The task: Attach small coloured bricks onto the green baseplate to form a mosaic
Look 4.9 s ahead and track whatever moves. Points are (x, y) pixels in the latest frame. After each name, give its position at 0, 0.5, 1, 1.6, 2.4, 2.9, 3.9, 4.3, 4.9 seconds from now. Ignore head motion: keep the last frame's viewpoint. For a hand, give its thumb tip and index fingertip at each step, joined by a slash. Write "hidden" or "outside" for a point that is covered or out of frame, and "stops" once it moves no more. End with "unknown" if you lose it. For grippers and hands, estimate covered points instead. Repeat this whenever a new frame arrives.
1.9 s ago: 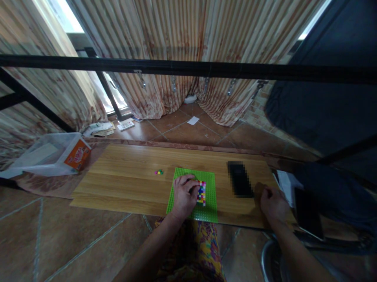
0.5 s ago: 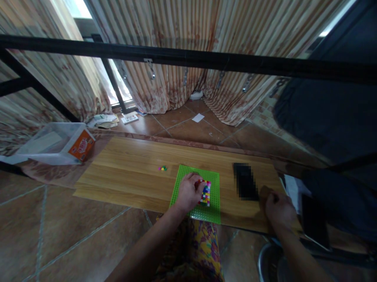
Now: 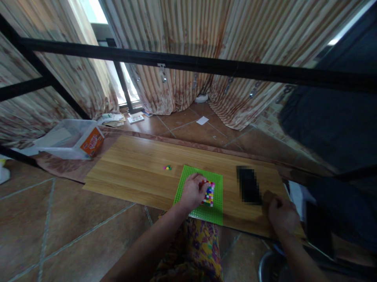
left hand: (208, 184)/(209, 184) (164, 172)/(168, 169) (165, 169)/(167, 168) (175, 182)/(177, 182) (208, 187)/(213, 186) (205, 188)/(209, 185) (209, 185)/(209, 183) (210, 185)/(209, 182) (166, 170)/(168, 168)

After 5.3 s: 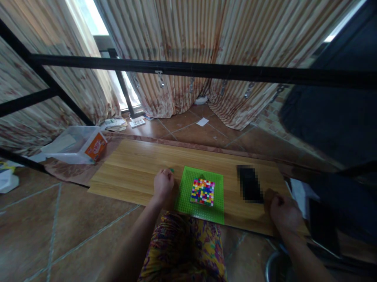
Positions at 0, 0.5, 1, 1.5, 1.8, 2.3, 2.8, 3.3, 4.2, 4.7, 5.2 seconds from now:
left hand: (171, 175)/(173, 176) (202, 185)/(205, 184) (212, 188)/(215, 187) (209, 187)/(212, 186) (207, 186)/(210, 181) (213, 184)/(212, 184) (211, 183)/(210, 180) (169, 173)/(174, 168) (179, 176)/(183, 174) (201, 183)/(201, 181) (203, 185)/(208, 184)

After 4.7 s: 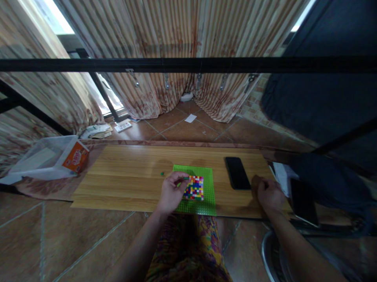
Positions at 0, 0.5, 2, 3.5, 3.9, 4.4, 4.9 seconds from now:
left hand: (189, 180)/(189, 179) (191, 182)/(197, 180) (202, 183)/(204, 177) (157, 178)/(160, 174) (168, 179)/(171, 180) (182, 185)/(185, 185) (185, 184)/(186, 184)

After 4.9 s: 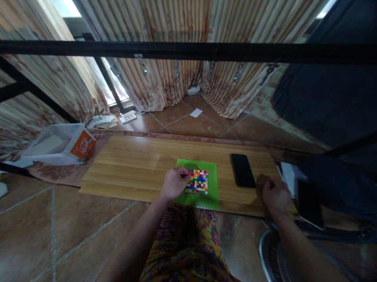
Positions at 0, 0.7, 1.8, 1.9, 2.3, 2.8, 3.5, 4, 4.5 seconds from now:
green baseplate with brick mosaic: (196, 183) (196, 183) (196, 183) (196, 183) (196, 183) (196, 183) (196, 183) (194, 182) (173, 176)
left hand: (189, 177)/(190, 178) (193, 177)/(194, 170) (190, 174)/(191, 170) (191, 175)/(191, 170) (193, 175)/(192, 171) (185, 175)/(186, 170) (191, 168)/(195, 166) (193, 170)/(197, 169) (158, 161)/(167, 159)
right hand: (269, 182)/(268, 180) (269, 182)/(268, 181) (269, 182)/(268, 180) (269, 182)/(268, 181) (269, 182)/(268, 181) (269, 180)/(266, 180) (207, 170)/(204, 166) (205, 169)/(202, 173) (187, 161)/(180, 158)

